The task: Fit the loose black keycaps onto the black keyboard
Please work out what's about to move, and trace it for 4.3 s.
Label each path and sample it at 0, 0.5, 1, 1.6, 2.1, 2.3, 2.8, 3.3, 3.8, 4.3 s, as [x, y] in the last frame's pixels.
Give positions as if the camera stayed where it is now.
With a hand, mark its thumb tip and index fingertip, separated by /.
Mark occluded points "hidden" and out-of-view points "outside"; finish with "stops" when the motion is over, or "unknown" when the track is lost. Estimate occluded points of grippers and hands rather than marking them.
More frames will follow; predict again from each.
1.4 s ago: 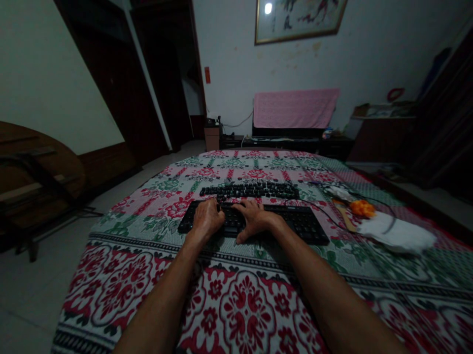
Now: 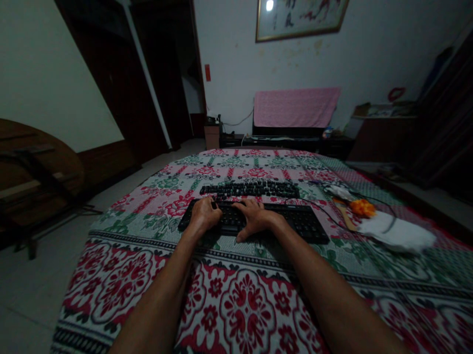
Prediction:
small black-handled screwdriver: [214, 205] [210, 199] [204, 197] [197, 195] [192, 194] [186, 193] [185, 192] [176, 195] [180, 202] [177, 204]
black keycap: hidden hidden [225, 208] [234, 198] [229, 196] [229, 196] [231, 196] [231, 195] [237, 194] hidden
right hand: [237, 244]/[232, 206] [234, 238]/[230, 204] [225, 215]/[225, 217] [233, 202]/[233, 200] [229, 199]/[230, 197] [229, 198]/[229, 197] [230, 199]/[231, 198] [232, 196]/[231, 197] [239, 195]/[238, 199] [238, 201]/[240, 207]

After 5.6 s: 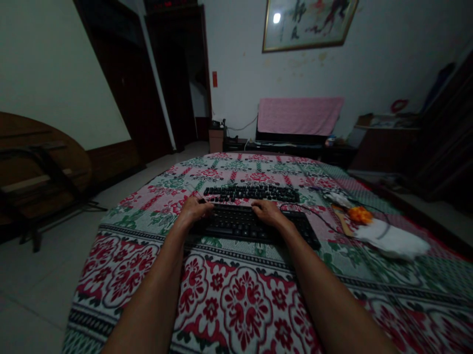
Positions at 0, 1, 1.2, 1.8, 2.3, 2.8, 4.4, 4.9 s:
small black-handled screwdriver: [201, 201] [205, 201] [208, 202] [215, 205] [212, 205] [210, 204] [208, 195] [196, 189]
left hand: [212, 207]/[210, 207] [213, 210]/[213, 212] [214, 210]/[214, 211] [217, 210]/[214, 210] [214, 209]/[213, 209] [213, 209]/[213, 211] [219, 195]/[215, 196] [207, 190]/[204, 190]
right hand: [254, 208]/[250, 209] [249, 205]/[248, 209] [250, 205]/[249, 209] [248, 205]/[246, 205] [223, 236]/[225, 210] [223, 238]/[224, 214] [242, 205]/[238, 202] [242, 201]/[241, 202]

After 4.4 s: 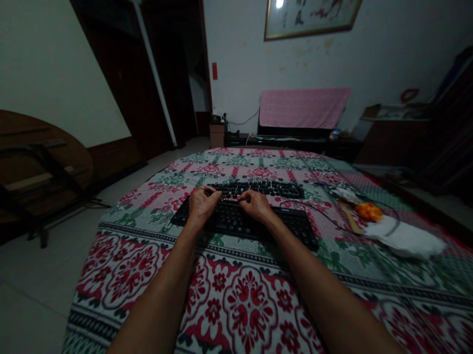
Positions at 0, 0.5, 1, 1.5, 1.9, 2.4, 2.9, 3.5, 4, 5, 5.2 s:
small black-handled screwdriver: [208, 192] [195, 186] [198, 192] [199, 193] [200, 193] [211, 197] [218, 202] stops
left hand: [219, 192]/[215, 192] [207, 187]/[204, 187] [207, 192]/[205, 193] [209, 192]/[207, 193] [211, 192]/[208, 193] [218, 205]/[217, 205] [223, 208]/[222, 210] stops
right hand: [243, 202]/[239, 199] [244, 197]/[243, 199] [248, 201]/[245, 198] [243, 198]/[241, 197] [243, 198]/[241, 198] [244, 203]/[242, 203] [240, 211]/[241, 207] stops

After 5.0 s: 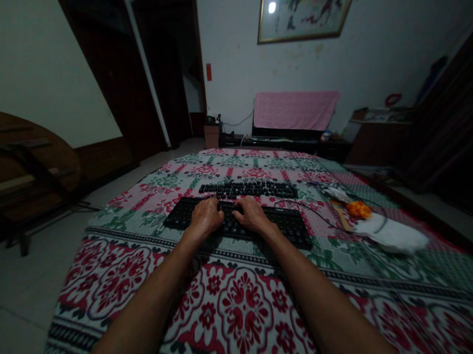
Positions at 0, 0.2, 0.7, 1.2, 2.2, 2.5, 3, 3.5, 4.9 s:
small black-handled screwdriver: [218, 206] [216, 205] [213, 206] [214, 206] [219, 206] [211, 204] [207, 203] [208, 196] [202, 193]
black keycap: hidden hidden hidden hidden hidden hidden hidden [222, 211] [243, 197]
left hand: [218, 210]/[217, 209] [219, 211]/[217, 211] [216, 211]/[215, 210] [215, 212]/[216, 210] [217, 211]/[217, 208] [215, 211]/[215, 212] [214, 211]/[214, 213] [216, 204]/[215, 204] [213, 193]/[210, 193]
right hand: [235, 212]/[236, 207] [235, 212]/[236, 207] [235, 212]/[236, 207] [235, 212]/[236, 207] [235, 212]/[236, 207] [235, 212]/[236, 207] [235, 213]/[236, 207] [221, 215]/[220, 212] [244, 196]/[244, 200]

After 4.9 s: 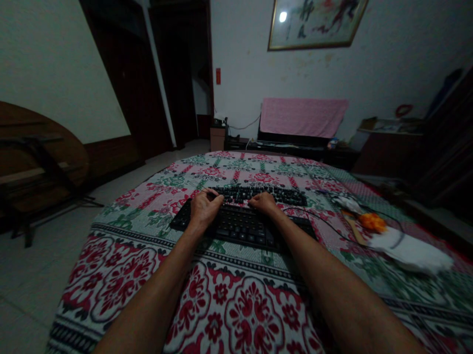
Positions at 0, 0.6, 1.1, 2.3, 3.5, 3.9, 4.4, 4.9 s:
small black-handled screwdriver: [211, 196] [210, 196] [209, 196] [226, 210] [221, 208] [226, 209] [226, 210] [221, 206]
left hand: [222, 196]/[218, 196] [221, 197]/[217, 196] [221, 197]/[217, 196] [232, 218]/[230, 217] [226, 217]/[225, 215] [229, 217]/[229, 215] [230, 219]/[230, 217] [225, 214]/[224, 211]
right hand: [252, 201]/[251, 204] [252, 206]/[248, 204] [250, 204]/[246, 202] [251, 214]/[249, 210] stops

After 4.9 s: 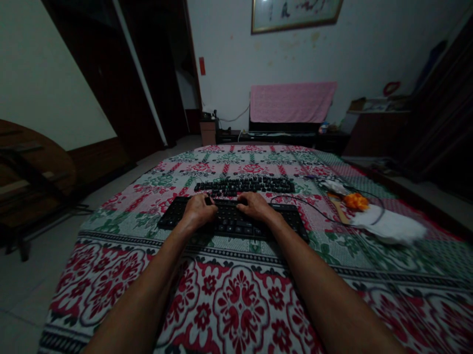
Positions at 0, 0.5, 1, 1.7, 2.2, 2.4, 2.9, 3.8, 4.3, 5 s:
black keycap: hidden [220, 208] [225, 202] [243, 193] [243, 194] [243, 194] [240, 193] [240, 193] hidden hidden
left hand: [212, 208]/[212, 206] [214, 203]/[213, 201] [223, 198]/[220, 197] [215, 194]/[211, 194] [215, 195]/[213, 194] [215, 195]/[213, 195] [215, 196]/[212, 196] [214, 196]/[212, 196] [216, 202]/[215, 201] [221, 210]/[220, 209]
right hand: [238, 206]/[236, 201] [220, 214]/[220, 213] [225, 208]/[223, 206] [243, 196]/[242, 194] [244, 197]/[243, 195] [245, 197]/[243, 195] [243, 195]/[242, 196] [244, 194]/[241, 196] [241, 194]/[239, 197] [237, 204]/[235, 205]

